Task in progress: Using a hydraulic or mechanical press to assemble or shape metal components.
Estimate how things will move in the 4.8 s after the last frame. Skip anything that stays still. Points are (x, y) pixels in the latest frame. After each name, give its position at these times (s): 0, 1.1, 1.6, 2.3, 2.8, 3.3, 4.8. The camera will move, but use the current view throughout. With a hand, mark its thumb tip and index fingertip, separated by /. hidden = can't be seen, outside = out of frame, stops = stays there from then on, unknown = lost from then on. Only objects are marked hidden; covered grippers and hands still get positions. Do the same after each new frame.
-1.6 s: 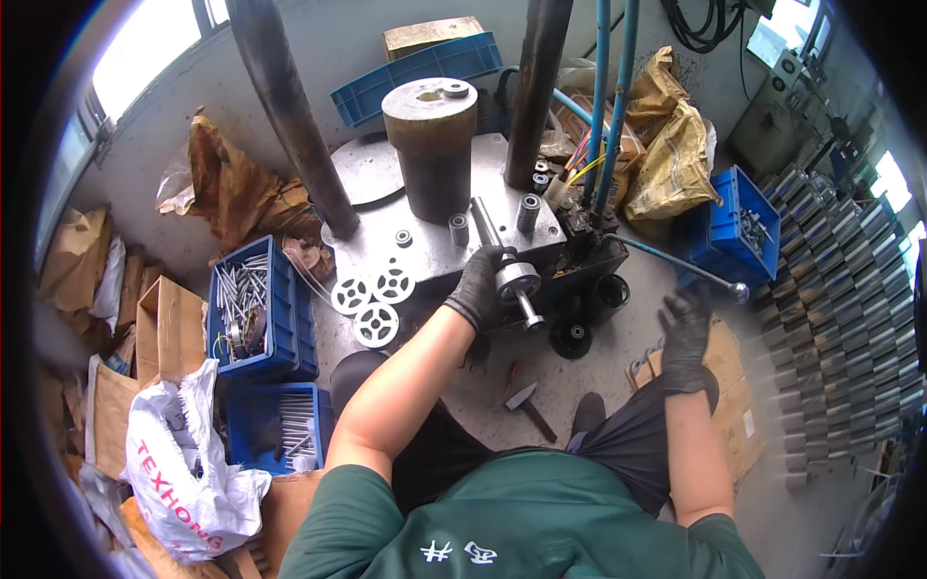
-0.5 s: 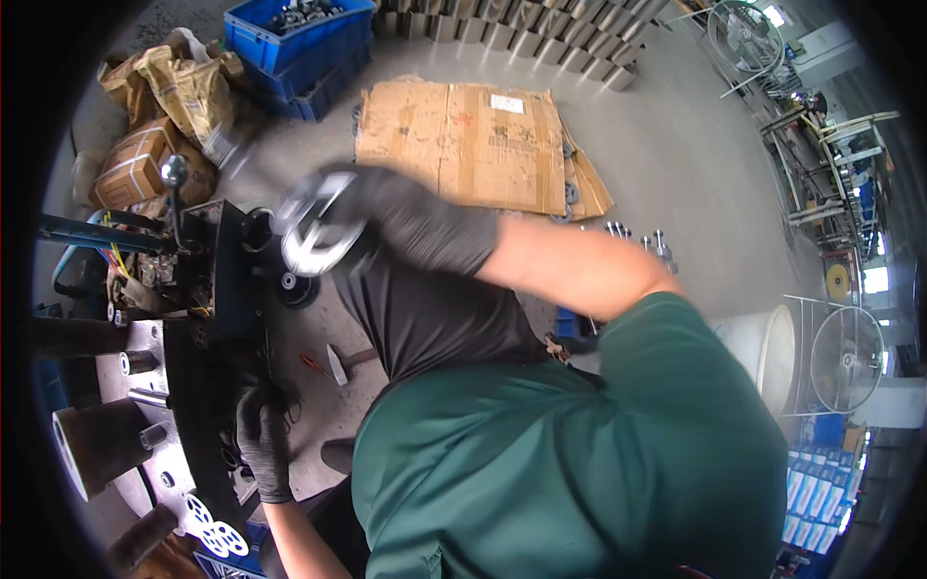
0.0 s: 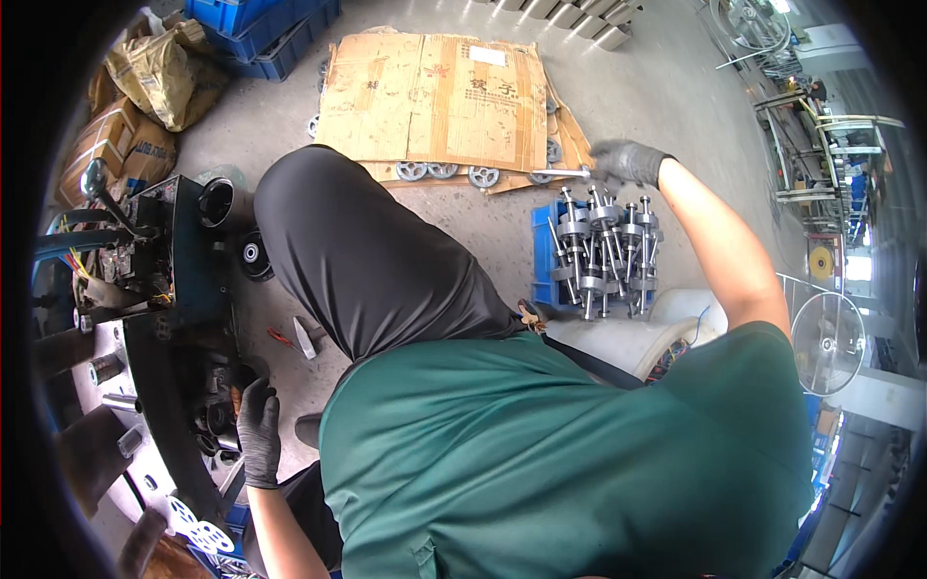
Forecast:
stepped steel shaft: hidden hidden hidden hidden hidden (374, 505) (190, 531)
round metal pulley with holes: (214, 538) (214, 538) (214, 538) (214, 538) (214, 538) (214, 538) (214, 519)
left hand: (273, 402)/(267, 382) (267, 404)/(251, 385) outside (414, 465)/(415, 465) (392, 464)/(395, 467) (360, 507)/(352, 509) (210, 513)/(208, 528)
right hand: (604, 177)/(596, 168) (475, 107)/(473, 98) (174, 237)/(167, 246) (229, 183)/(234, 180) (235, 170)/(240, 168) (232, 188)/(236, 183) (230, 202)/(232, 199)

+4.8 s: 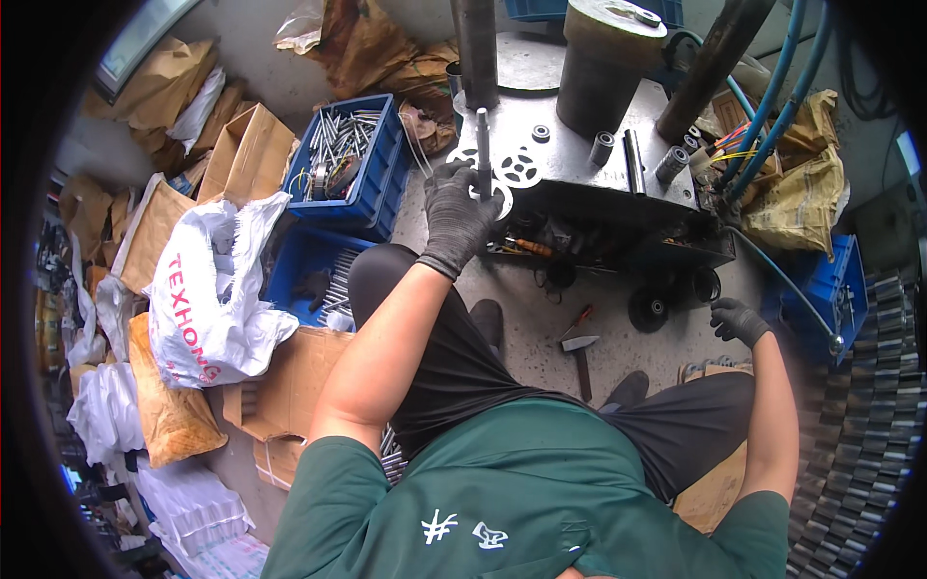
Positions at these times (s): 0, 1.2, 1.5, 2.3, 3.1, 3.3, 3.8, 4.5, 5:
stepped steel shaft: (482, 152) (477, 163) (470, 193) (492, 191) (573, 307) (610, 275) (645, 279) (631, 269) (623, 245)
round metal pulley with holes: (491, 200) (492, 196) (488, 203) (490, 204) (572, 285) (597, 313) (622, 330) (625, 312) (624, 274)
small ball bearing: (678, 155) (678, 155) (678, 155) (678, 155) (678, 155) (678, 162) (681, 229) (638, 255) (627, 219)
left hand: (497, 198)/(477, 180) (492, 181)/(474, 158) (489, 191)/(473, 166) (493, 193)/(490, 179) (579, 298)/(592, 278) (609, 311)/(612, 296) (652, 316)/(641, 320) (647, 289)/(644, 295) (639, 248)/(639, 260)
right hand: (715, 313)/(711, 309) (716, 314)/(713, 310) (719, 314)/(715, 312) (722, 313)/(717, 311) (685, 171)/(689, 148) (679, 175)/(680, 156) (684, 242)/(683, 225) (676, 317)/(676, 288) (675, 314)/(672, 287)

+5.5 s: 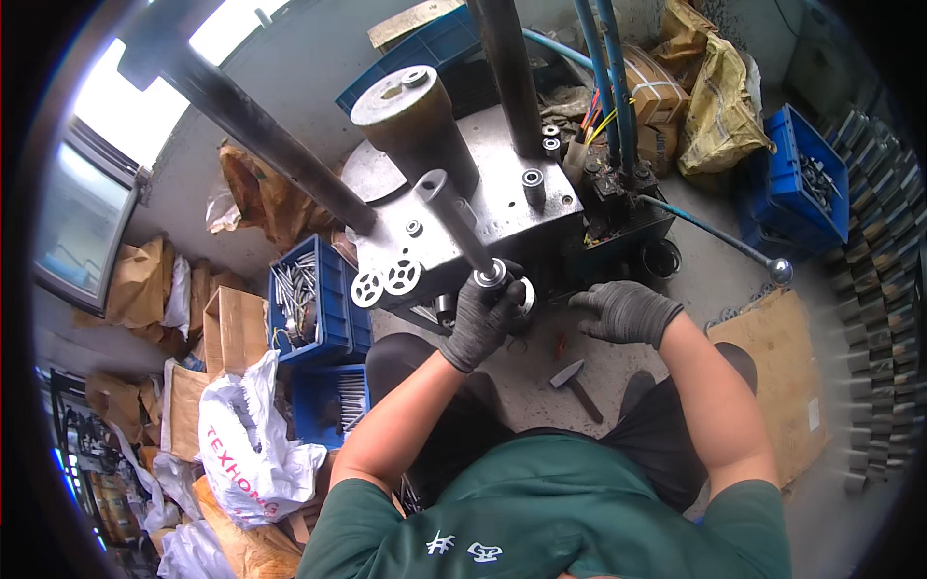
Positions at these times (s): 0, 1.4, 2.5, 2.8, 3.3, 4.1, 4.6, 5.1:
long steel sleeve tube: (455, 220) outside (376, 7) (380, 10) (383, 11) (381, 2) stops
stepped steel shaft: (497, 287) (370, 52) hidden hidden hidden hidden hidden hidden
round metal pulley with holes: (513, 295) (398, 77) (402, 77) (405, 78) stops
small ball bearing: (490, 272) (358, 32) (376, 46) (379, 48) (382, 48) (381, 46) (383, 48) (390, 46)
blue press lever with ball knob: (713, 229) (713, 229) (692, 263) (695, 260) (696, 258) (691, 255) (693, 257) (701, 186)
left hand: (525, 286)/(520, 272) (401, 59)/(391, 63) (398, 50)/(365, 35) (396, 51)/(372, 39) (396, 49)/(372, 39) (396, 51)/(375, 41) (397, 51)/(378, 41) (402, 54)/(386, 49)
right hand: (585, 329)/(579, 301) (573, 345)/(561, 318) (707, 348)/(717, 337) (720, 334)/(723, 326) (724, 328)/(727, 321) (717, 333)/(727, 327) (720, 331)/(729, 325) (751, 128)/(745, 113)

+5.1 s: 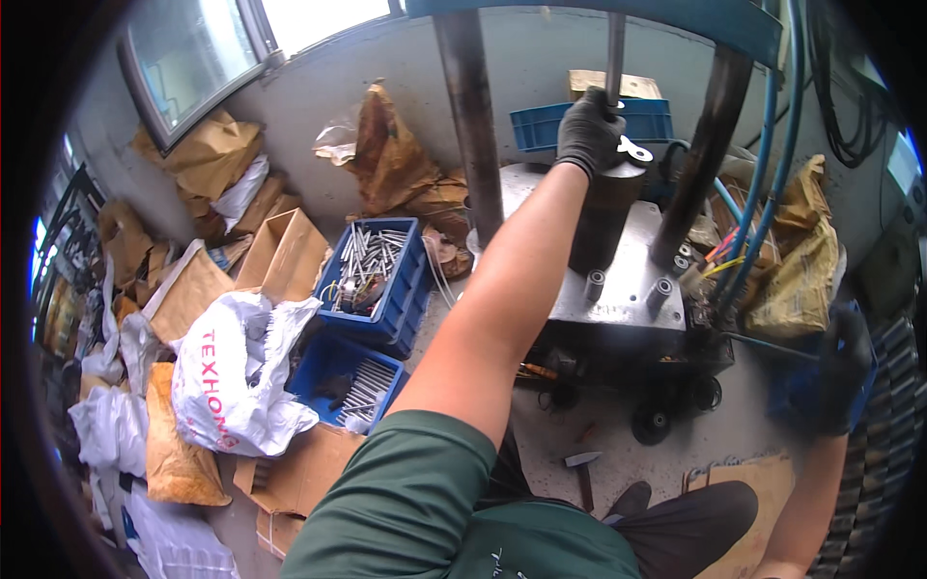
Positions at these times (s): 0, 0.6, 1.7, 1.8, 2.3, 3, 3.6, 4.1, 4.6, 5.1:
long steel sleeve tube: (616, 55) (612, 57) (613, 78) stops
small ball bearing: (541, 269) (541, 269) (541, 269) (541, 269) (541, 269) (541, 269) (541, 269) (541, 269) (550, 266) (625, 401)
blue press lever with ball knob: (782, 350) (753, 398) (757, 400) (759, 395) (760, 395) (791, 358) (789, 310) (792, 316) (795, 339) (799, 396)
left hand: (620, 119)/(610, 106) (598, 99)/(603, 96) (596, 107)/(610, 107) (596, 107)/(610, 108) (597, 108)/(611, 110) (598, 107)/(612, 107) (564, 85)/(574, 86) (540, 208)/(536, 191) (556, 272)/(552, 257) (613, 390)/(627, 372)
right hand: (838, 323)/(840, 311) (757, 467)/(756, 453) (757, 463)/(762, 460) (762, 456)/(764, 451) (767, 454)/(765, 442) (831, 334)/(834, 322) (838, 229)/(837, 222) (838, 238)/(844, 239) (845, 277)/(849, 275) (639, 421)/(657, 397)

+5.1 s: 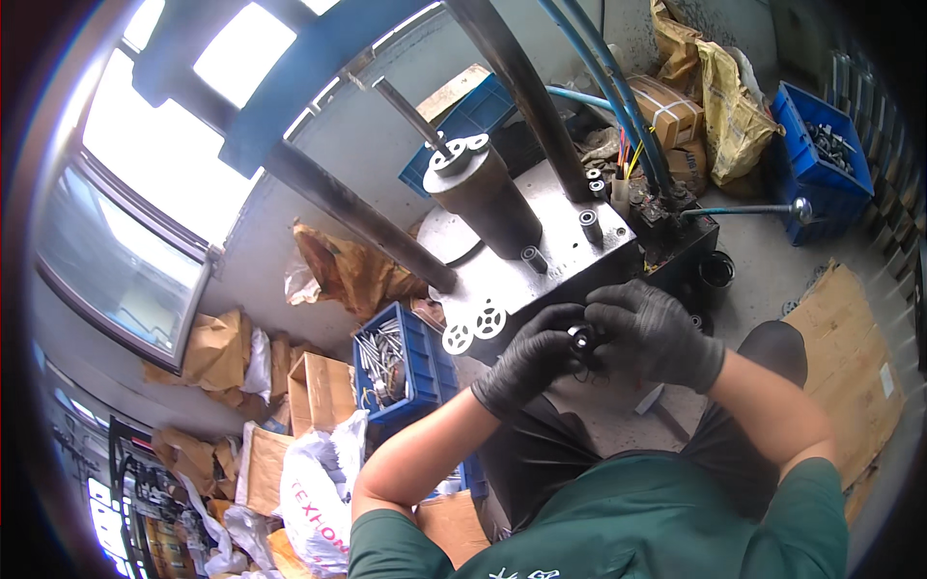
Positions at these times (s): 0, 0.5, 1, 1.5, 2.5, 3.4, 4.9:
long steel sleeve tube: (407, 111) (407, 111) (385, 105) (407, 107) (361, 195) (354, 136) (377, 82)
stepped steel shaft: (443, 151) (443, 151) hidden hidden (415, 146) (437, 135) (448, 124)
round metal pulley with holes: (448, 155) (448, 155) (437, 155) (459, 151) (426, 140) (442, 132) (442, 112)
small ball bearing: (437, 142) (437, 142) hidden hidden (401, 156) (411, 133) hidden
small ball bearing: (581, 340) (590, 323) (633, 283) (607, 237) hidden (473, 149) (473, 150)
blue press lever with ball knob: (744, 210) (744, 210) (744, 210) (744, 210) (744, 210) (744, 210) (689, 144)
left hand: (572, 338)/(586, 314) (580, 314)/(589, 296) (417, 113)/(408, 123) (455, 139)/(436, 133) (416, 135)/(390, 144) (426, 121)/(421, 128) (451, 100)/(433, 108)
right hand: (604, 348)/(598, 320) (597, 340)/(595, 315) (633, 278)/(626, 271) (605, 256)/(604, 237) (469, 148)/(471, 136) (498, 157)/(484, 136) (653, 45)/(647, 19)

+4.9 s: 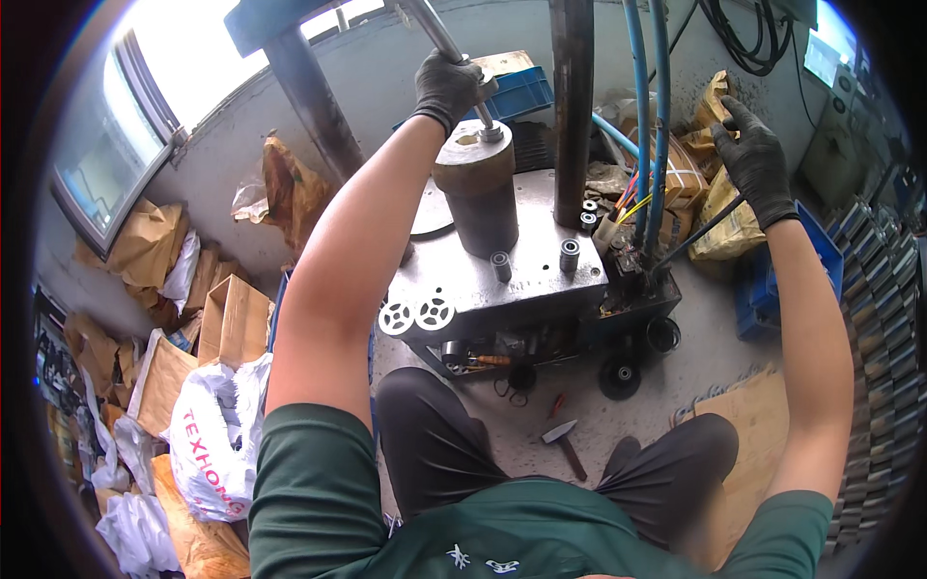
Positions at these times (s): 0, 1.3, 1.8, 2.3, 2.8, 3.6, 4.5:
long steel sleeve tube: (430, 25) (476, 30) (461, 7) (463, 5) (465, 12) (467, 22) (490, 25)
blue press lever with ball knob: (707, 227) (682, 298) (686, 323) (691, 319) (695, 324) (695, 323) (690, 308)
left hand: (492, 76)/(469, 76) (492, 62)/(480, 58) (486, 60)/(476, 59) (488, 61)/(477, 58) (495, 66)/(478, 58) (492, 63)/(478, 64) (495, 72)/(490, 69)
right hand: (717, 125)/(724, 99) (722, 344)/(717, 318) (719, 393)/(713, 380) (721, 384)/(717, 368) (722, 392)/(716, 377) (723, 385)/(718, 371) (734, 330)/(726, 309)

